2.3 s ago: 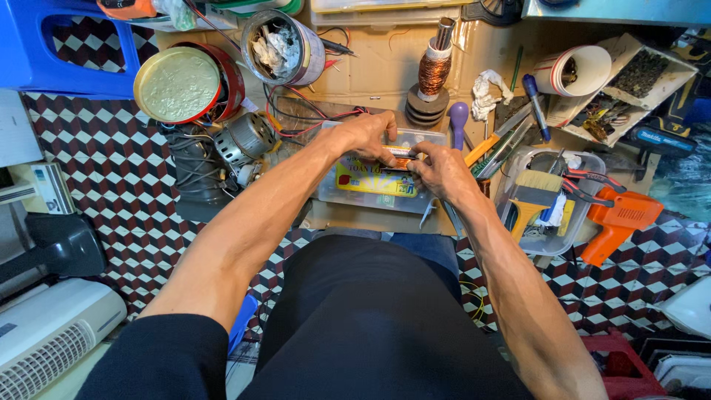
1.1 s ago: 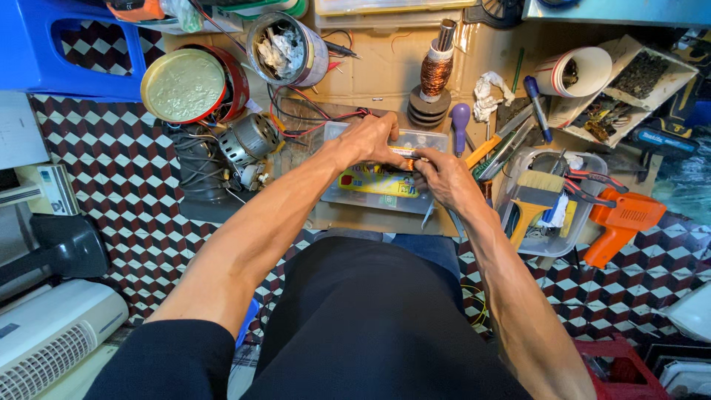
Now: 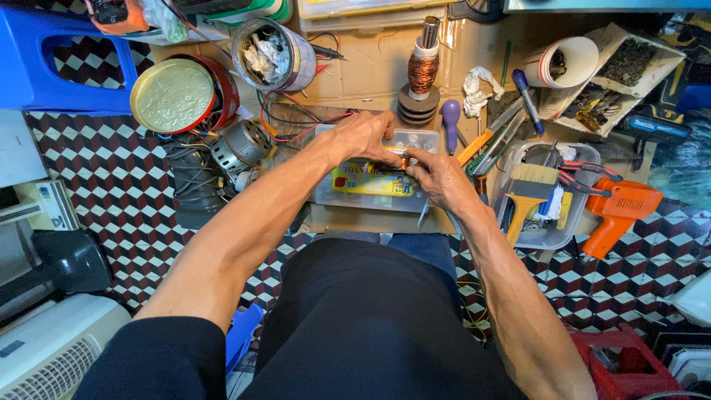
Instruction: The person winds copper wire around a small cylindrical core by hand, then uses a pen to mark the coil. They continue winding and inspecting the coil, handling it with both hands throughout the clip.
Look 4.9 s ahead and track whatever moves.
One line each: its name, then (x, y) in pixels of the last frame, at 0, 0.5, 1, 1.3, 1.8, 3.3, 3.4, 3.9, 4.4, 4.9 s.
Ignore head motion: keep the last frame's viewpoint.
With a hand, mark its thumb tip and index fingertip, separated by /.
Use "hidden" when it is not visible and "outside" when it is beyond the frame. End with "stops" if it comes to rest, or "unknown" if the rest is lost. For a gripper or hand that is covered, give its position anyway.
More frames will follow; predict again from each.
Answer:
small copper wire coil: (400, 160) (391, 159) (387, 156) (387, 156) (387, 154) (396, 156) stops
blue and white marker pen: (529, 103) (529, 103) (529, 103) (529, 103) (529, 103) (529, 103) (529, 103) (529, 103) (527, 73) (392, 68)
blue pen cap: (520, 80) (520, 80) (520, 80) (520, 80) (520, 80) (520, 80) (520, 80) (520, 80) (525, 67) (373, 46)
left hand: (396, 167)/(384, 132) (383, 171)/(375, 151) (380, 169)/(373, 147) (380, 169)/(372, 147) (381, 168)/(373, 147) (318, 140)/(318, 141) (300, 140)/(297, 147) (271, 156)/(270, 149) (287, 166)/(295, 164) (286, 61)/(327, 62)
right hand: (409, 170)/(404, 155) (404, 161)/(400, 154) (399, 158)/(401, 152) (398, 157)/(400, 152) (398, 157)/(404, 150) (510, 142)/(513, 136) (517, 155)/(514, 164) (490, 201)/(501, 187) (531, 81)/(541, 75) (388, 78)/(388, 82)

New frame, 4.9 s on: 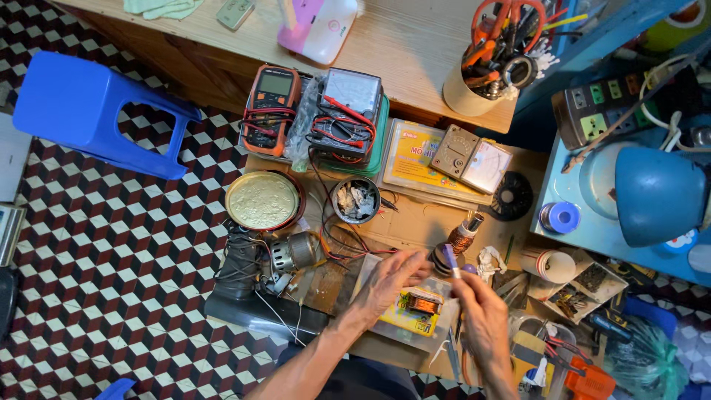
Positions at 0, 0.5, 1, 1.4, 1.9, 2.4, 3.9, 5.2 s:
blue and white marker pen: (454, 268) (396, 248) (444, 315) (502, 234) (444, 161) (427, 167) (427, 181) (433, 252)
blue pen cap: (449, 254) (387, 231) (370, 238) (358, 243) hidden hidden hidden (390, 224)
left hand: (413, 258)/(423, 257) (388, 230)/(401, 239) (417, 231)/(429, 252) (365, 244)/(363, 248) (363, 227)/(357, 223) (359, 219)/(351, 222) (357, 218)/(352, 224) (385, 199)/(392, 208)
right hand: (462, 282)/(455, 279) (392, 263)/(395, 262) (442, 331)/(450, 320) (504, 244)/(498, 232) (437, 147)/(437, 141) (417, 147)/(420, 141) (417, 162)/(418, 156) (428, 238)/(428, 233)

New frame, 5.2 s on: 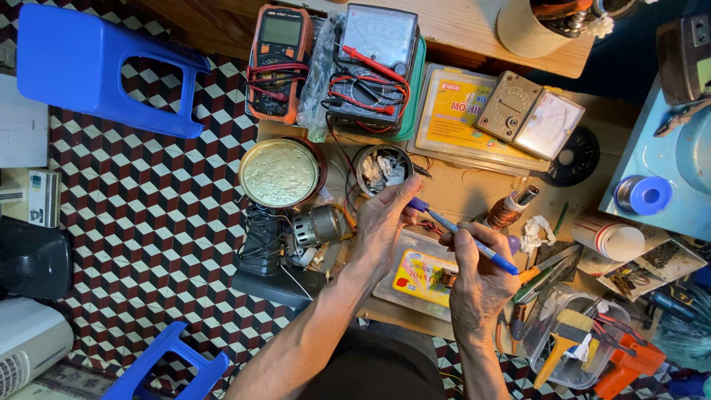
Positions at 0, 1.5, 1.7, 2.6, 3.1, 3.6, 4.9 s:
blue and white marker pen: (467, 238) (460, 232) (460, 232) (429, 224) (443, 204) stops
blue pen cap: (418, 204) (419, 210) (419, 211) (402, 224) (421, 207) stops
left hand: (413, 184)/(420, 191) (424, 211)/(426, 194) (426, 212)/(429, 195) (391, 217)/(396, 216) (383, 251)/(377, 238) (403, 304)/(407, 294) (413, 192)/(356, 148)
right hand: (463, 235)/(463, 227) (460, 230)/(454, 224) (462, 231)/(456, 226) (444, 289)/(444, 276) (474, 326)/(470, 321) (504, 359)/(506, 324) (477, 337)/(494, 309)

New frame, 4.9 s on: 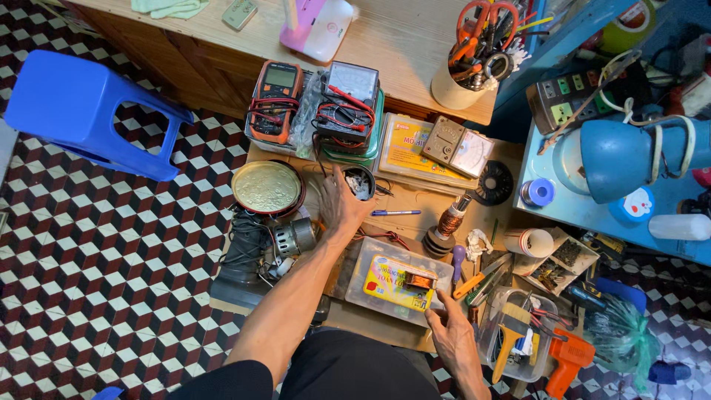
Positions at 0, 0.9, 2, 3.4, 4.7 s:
left hand: (375, 198)/(333, 164) (370, 197)/(328, 166) (365, 209)/(333, 172) (386, 282)/(385, 267) (404, 164)/(398, 144)
right hand: (429, 311)/(441, 291) (454, 293)/(462, 274) (443, 300)/(450, 280) (450, 295)/(455, 276) (406, 225)/(409, 210)

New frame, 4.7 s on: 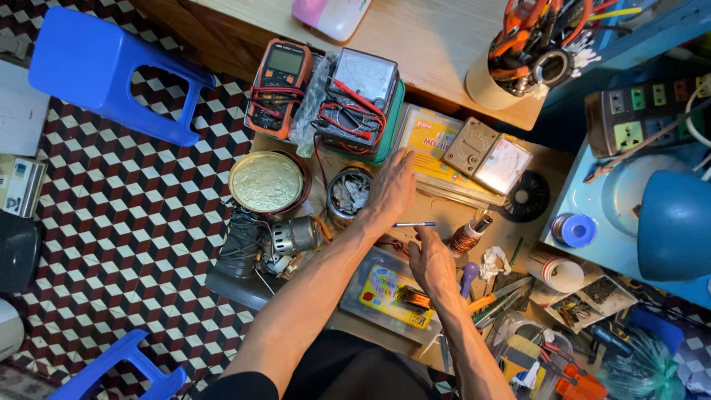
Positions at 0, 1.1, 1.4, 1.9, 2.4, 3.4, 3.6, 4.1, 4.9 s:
blue and white marker pen: (413, 224) (402, 229) (398, 230) (427, 194) hidden hidden hidden hidden hidden
left hand: (415, 177)/(412, 152) (411, 168)/(417, 135) (411, 166)/(418, 133) (418, 166)/(422, 134) (418, 166)/(424, 140) stops
right hand: (411, 244)/(417, 226) (400, 240)/(401, 223) (399, 238)/(401, 222) (422, 207)/(439, 173) (416, 210)/(432, 172) (415, 213)/(429, 182) (416, 214)/(429, 180) (415, 214)/(427, 196) (415, 216)/(427, 202)

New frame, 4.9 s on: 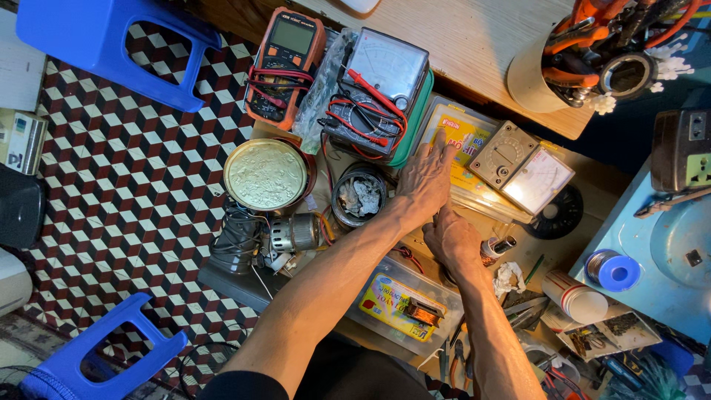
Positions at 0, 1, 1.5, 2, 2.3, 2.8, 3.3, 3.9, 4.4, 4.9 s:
small copper wire coil: (423, 313) (423, 313) (423, 313) (424, 308) (418, 292) (419, 291) (429, 290) (416, 304) (441, 299) (451, 294)
left hand: (440, 176)/(450, 148) (442, 189)/(450, 149) (400, 309)/(408, 291) (399, 323)/(389, 301) (419, 328)/(394, 301) (426, 316)/(411, 300) (443, 344)/(431, 318) (422, 363)/(425, 345) outside/(459, 371) (473, 399)/(456, 360)
right hand: (428, 226)/(443, 211) (424, 228)/(435, 220) (477, 343)/(483, 330) (431, 358)/(441, 329) (424, 343)/(431, 321) (426, 347)/(430, 327) (438, 360)/(451, 346) outside/(452, 360) outside/(457, 368) outside/(454, 365)

